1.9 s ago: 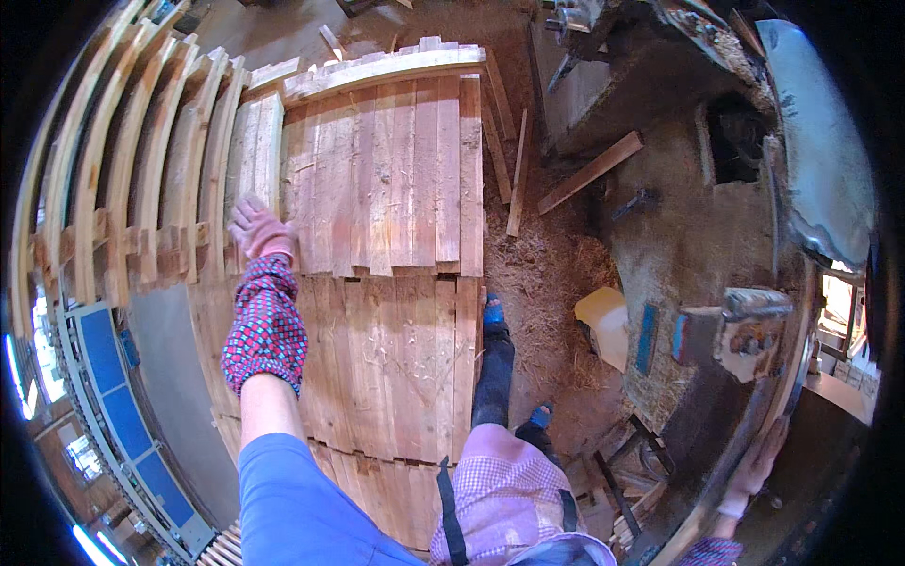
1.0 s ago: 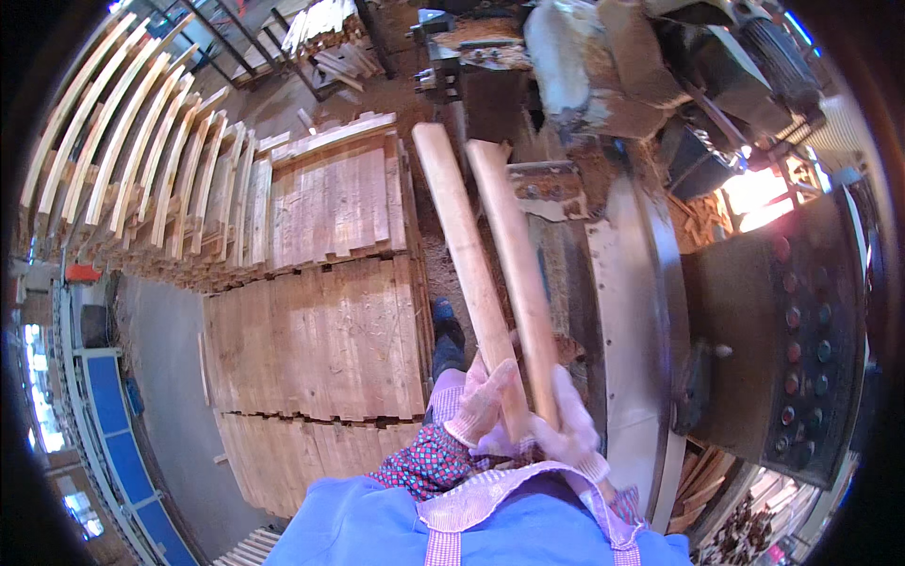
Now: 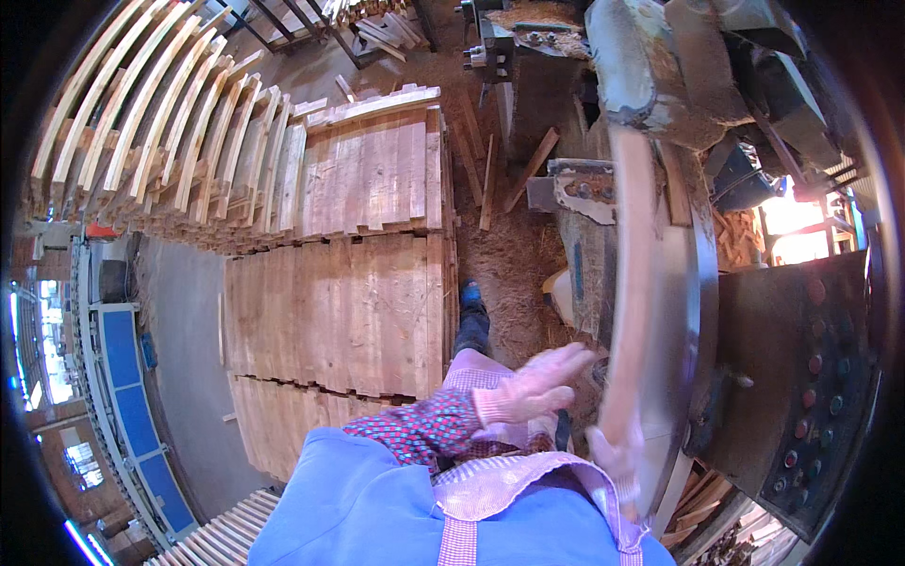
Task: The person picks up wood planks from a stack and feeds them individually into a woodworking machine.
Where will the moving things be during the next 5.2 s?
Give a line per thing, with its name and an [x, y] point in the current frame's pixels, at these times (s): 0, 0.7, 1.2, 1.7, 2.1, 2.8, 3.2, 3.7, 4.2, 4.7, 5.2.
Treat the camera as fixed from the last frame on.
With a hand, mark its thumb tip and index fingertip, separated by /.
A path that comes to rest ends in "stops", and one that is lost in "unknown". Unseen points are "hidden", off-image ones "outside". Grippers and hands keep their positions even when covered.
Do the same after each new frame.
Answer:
wood plank: [291, 177] [293, 167] [306, 170] [472, 252] [675, 328] [688, 202] hidden hidden hidden hidden hidden
wood plank: hidden hidden hidden [446, 253] [590, 277] [635, 263] [679, 313] [676, 200] hidden hidden hidden
pale wood slat: [372, 109] [372, 109] [372, 109] [372, 109] [372, 109] [372, 109] [372, 109] [372, 109] [355, 111] [340, 160] [332, 173]
pale wood slat: [380, 103] [380, 103] [380, 103] hidden hidden hidden hidden hidden [363, 107] [354, 170] [337, 177]
left hand: [570, 400]/[584, 348] [291, 207]/[277, 192] [315, 205]/[302, 201] [504, 361]/[509, 337] [569, 386]/[570, 352] [619, 409]/[625, 359] [534, 354]/[529, 336] [448, 254]/[420, 238] [424, 221]/[389, 200] [375, 196]/[363, 203] [364, 196]/[348, 200]

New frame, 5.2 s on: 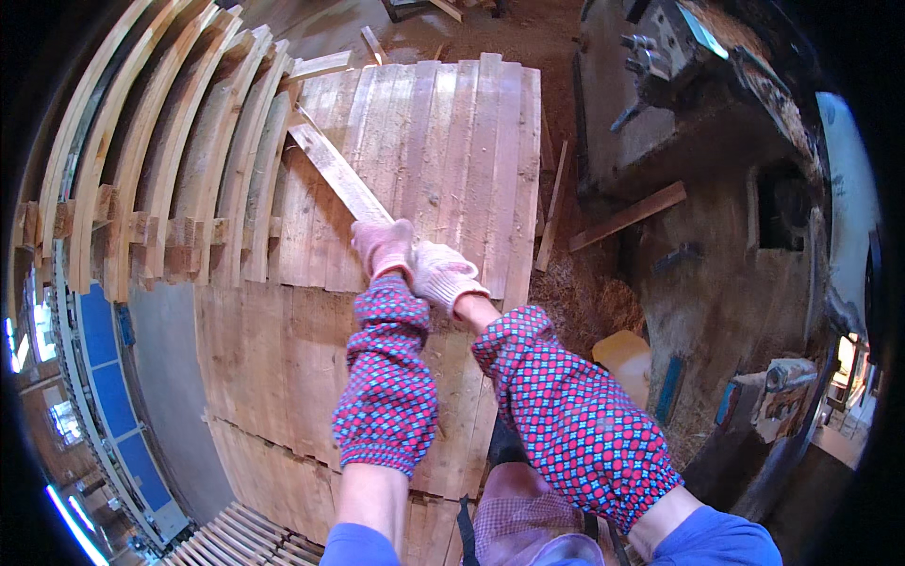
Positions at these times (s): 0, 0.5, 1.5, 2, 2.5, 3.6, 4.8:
pale wood slat: [346, 184] [335, 193] [343, 199] [386, 443] [752, 559] [810, 497] hidden
pale wood slat: [352, 180] [343, 189] [351, 194] [372, 436] outside [779, 440] [816, 444]
wood plank: [526, 184] [526, 184] [526, 184] [526, 184] [526, 184] [526, 184] [595, 346]
left hand: [396, 227]/[369, 227] [385, 245]/[359, 241] [391, 265]/[363, 257] [503, 512]/[471, 472] outside outside/[724, 524] [582, 472]/[581, 432]
right hand: [401, 271]/[414, 263] [382, 291]/[393, 282] [392, 321]/[404, 311] [507, 557]/[492, 519] outside outside/[709, 528] [681, 526]/[712, 487]

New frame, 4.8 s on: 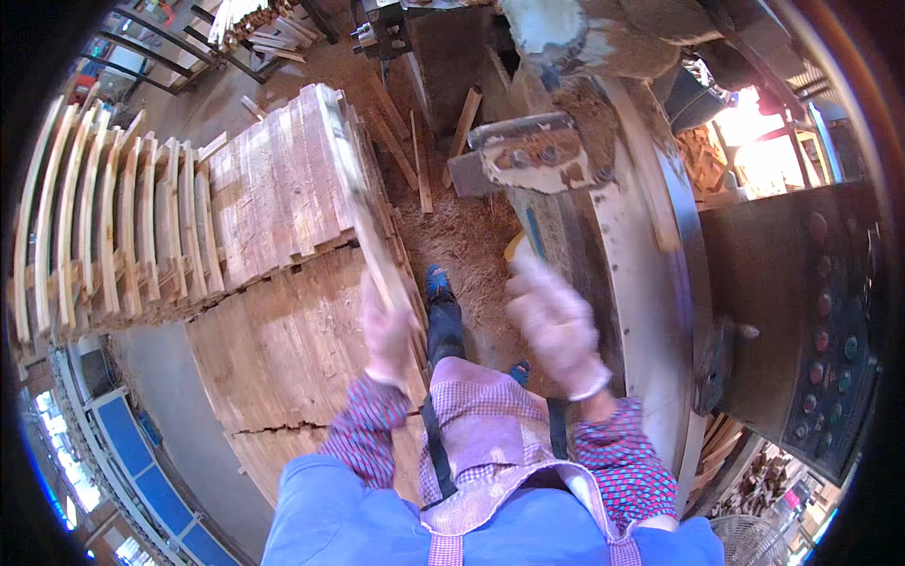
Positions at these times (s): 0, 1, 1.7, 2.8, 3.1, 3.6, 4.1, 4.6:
wood plank: [361, 205] [663, 175] hidden hidden hidden hidden hidden hidden
wood plank: [328, 163] [333, 151] [640, 296] [627, 102] hidden hidden hidden hidden
wood plank: hidden hidden [527, 277] [654, 273] [656, 156] [638, 124] hidden hidden
wood plank: [311, 167] [311, 167] [311, 167] [311, 167] [317, 155] [380, 221] [658, 292] [657, 189]
wood plank: hidden hidden hidden hidden hidden [367, 233] [530, 273] [501, 194]
left hand: [409, 293]/[395, 266] [348, 186]/[319, 167] [559, 362]/[536, 305] [377, 239]/[336, 217] [341, 197]/[308, 180] [400, 277]/[401, 250] [551, 364]/[544, 328] [566, 323]/[547, 279]
right hand: [523, 308]/[535, 262] [676, 219]/[678, 190] [618, 444]/[643, 413] [636, 425]/[662, 402] [679, 226]/[683, 198] [485, 349]/[497, 293] [632, 430]/[652, 407] [607, 300]/[625, 259]

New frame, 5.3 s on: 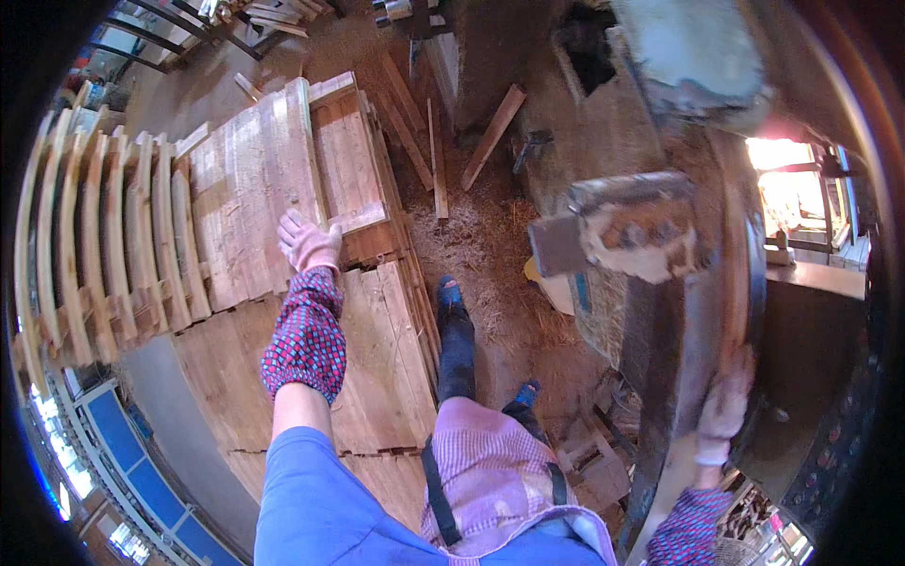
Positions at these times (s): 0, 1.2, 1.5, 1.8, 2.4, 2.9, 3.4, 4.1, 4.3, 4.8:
wood plank: [300, 170] [721, 387] [752, 266] [763, 260] hidden hidden hidden hidden hidden hidden
wood plank: hidden [639, 415] [625, 366] [711, 364] [739, 234] [747, 204] hidden hidden hidden hidden
wood plank: [279, 173] [279, 173] [279, 173] [279, 173] [288, 175] [321, 237] [708, 425] [765, 267] [765, 267] hidden
wood plank: hidden hidden hidden hidden hidden [306, 246] [657, 451] [696, 368] [708, 399] [744, 249]
wood plank: [262, 184] [262, 184] [262, 184] [262, 184] [262, 184] [262, 184] [262, 184] [262, 184] [262, 184] [276, 173]
left hand: [334, 225]/[287, 212] [620, 464]/[617, 414] [619, 444]/[608, 387] [636, 475]/[654, 421] [321, 219]/[277, 205] [354, 285]/[359, 275] [627, 487]/[621, 436] [639, 455]/[645, 395] [571, 424]/[564, 376] [301, 223]/[263, 211]
right hand: [727, 380]/[738, 352] [662, 465]/[685, 449] [727, 323]/[744, 293] [634, 477]/[685, 430] [737, 342]/[746, 313] [605, 379]/[611, 337] [634, 514]/[669, 484] [620, 483]/[677, 427] [645, 494]/[685, 465] [743, 324]/[750, 294]

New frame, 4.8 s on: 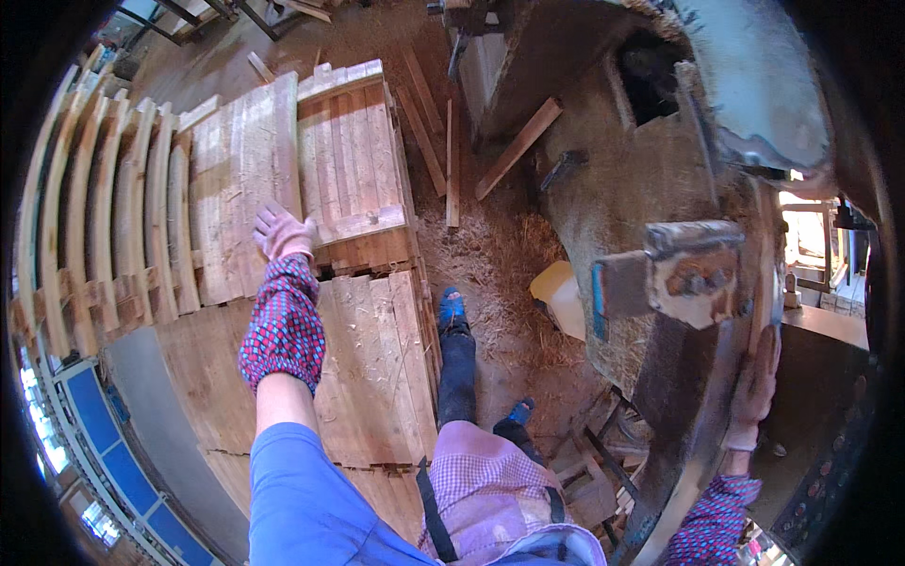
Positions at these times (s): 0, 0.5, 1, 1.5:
wood plank: [764, 290] [792, 270] hidden hidden
wood plank: [284, 163] [368, 290] [706, 437] [785, 316]
wood plank: hidden [352, 288] [637, 383] [658, 339]
left hand: [305, 221]/[265, 204] [404, 345]/[415, 332] [630, 496]/[627, 442] [656, 462]/[649, 403]
right hand: [754, 361]/[763, 333] [591, 460]/[601, 403] [649, 522]/[672, 503] [744, 371]/[762, 334]

